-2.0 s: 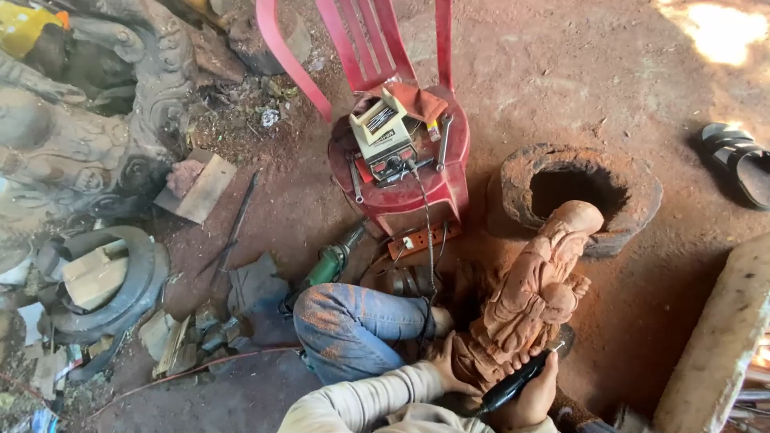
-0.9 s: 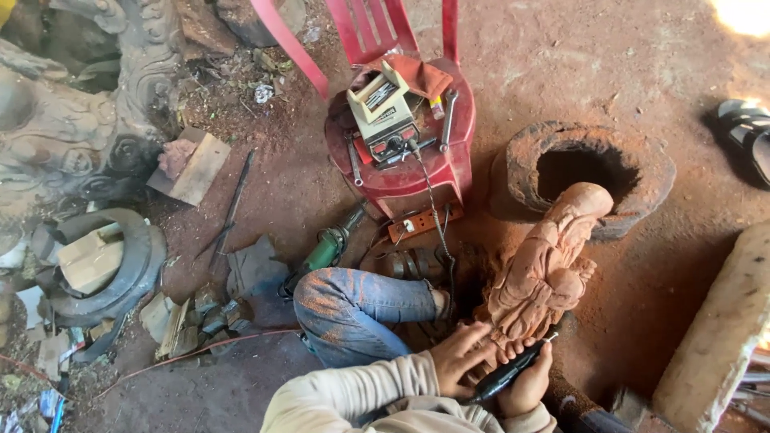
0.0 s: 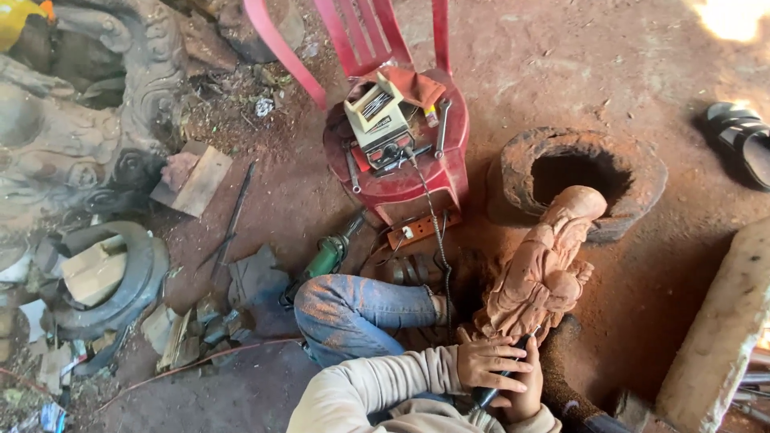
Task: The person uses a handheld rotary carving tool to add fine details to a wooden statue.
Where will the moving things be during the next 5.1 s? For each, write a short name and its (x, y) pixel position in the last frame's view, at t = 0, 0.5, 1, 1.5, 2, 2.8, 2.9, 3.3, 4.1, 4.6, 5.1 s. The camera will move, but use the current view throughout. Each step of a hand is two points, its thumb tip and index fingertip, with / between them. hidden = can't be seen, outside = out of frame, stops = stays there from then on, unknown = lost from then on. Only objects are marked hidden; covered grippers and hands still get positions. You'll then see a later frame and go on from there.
black handheld rotary carving tool: (498, 375) (479, 360) (476, 326) stops
left hand: (509, 404)/(525, 384) (485, 369)/(493, 362) (497, 336)/(500, 326) (490, 336)/(492, 336) (493, 334)/(496, 333) (494, 337)/(499, 333) (493, 338)/(495, 334) (494, 336)/(496, 333) (492, 338)/(494, 337) (491, 341)/(493, 339) (488, 345)/(491, 341)
right hand: (538, 356)/(518, 340) (512, 340)/(494, 337) (494, 308)/(482, 319) (488, 318)/(479, 334) (494, 308)/(486, 326) (493, 309)/(485, 319) (492, 310)/(485, 319) (489, 312)/(483, 321) stops

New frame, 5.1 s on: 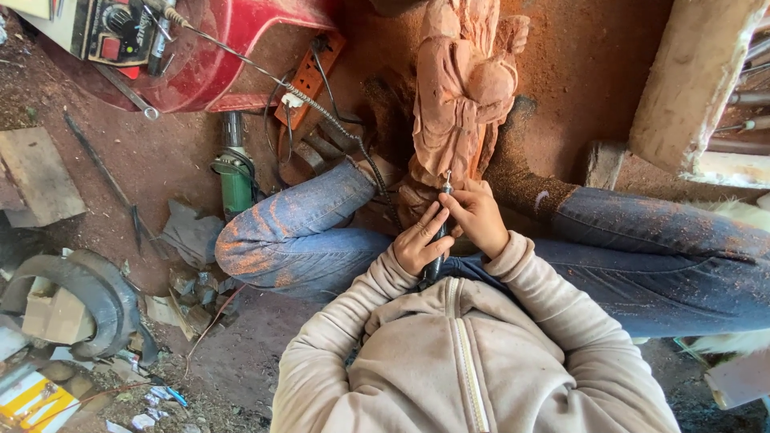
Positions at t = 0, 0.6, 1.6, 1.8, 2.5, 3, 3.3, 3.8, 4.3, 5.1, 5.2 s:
left hand: (452, 241)/(454, 236) (453, 239)/(456, 235) (452, 244)/(455, 238) (452, 238)/(454, 234) (443, 239)/(447, 239) (441, 242)/(447, 238) (437, 241)/(444, 241) stops

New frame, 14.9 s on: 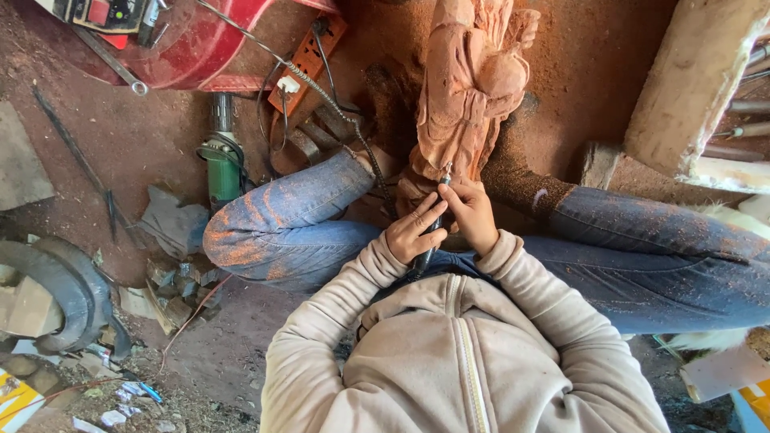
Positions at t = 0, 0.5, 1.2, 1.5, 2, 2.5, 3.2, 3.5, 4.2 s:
black handheld rotary carving tool: (433, 220) (430, 220) (434, 217) (430, 217) (433, 220) (443, 215) (457, 218) (453, 224) (440, 226)
left hand: (444, 236)/(449, 230) (440, 242)/(446, 227) (444, 238)/(448, 226) (443, 235)/(447, 223) (445, 237)/(449, 229) (457, 232)/(459, 219) (462, 228)/(471, 223) (463, 231)/(465, 228) (458, 230)/(456, 227)
right hand: (441, 183)/(440, 201) (436, 181)/(435, 196) (441, 182)/(437, 196) (436, 183)/(435, 196) (441, 185)/(441, 202) (447, 176)/(443, 188) (461, 176)/(458, 181) (464, 180)/(455, 197) (459, 172)/(453, 194)

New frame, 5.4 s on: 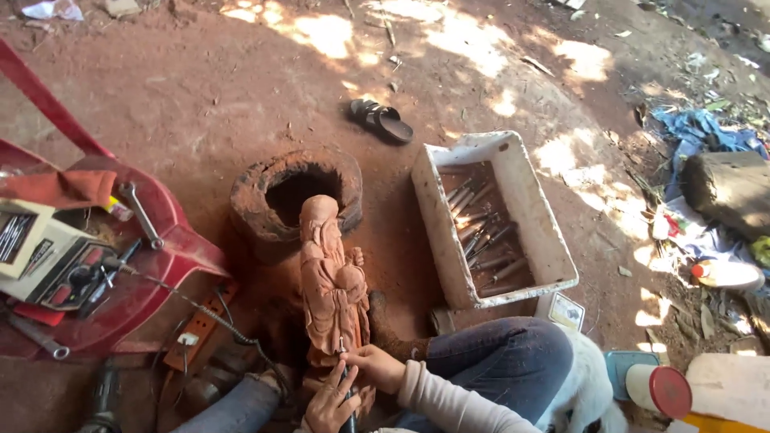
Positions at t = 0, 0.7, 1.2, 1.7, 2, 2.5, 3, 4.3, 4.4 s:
black handheld rotary carving tool: (346, 395) (351, 374) (353, 384) stops
left hand: (359, 395)/(353, 401) (355, 353)/(358, 348) (363, 378)/(362, 372) (365, 377)/(363, 370) (366, 379)/(366, 375) (362, 373)/(364, 372) (363, 371)/(366, 373) (368, 379)/(368, 379) (370, 384)/(368, 383)
right hand: (344, 356)/(349, 370) (345, 342)/(347, 349) (344, 357)/(344, 365) stops

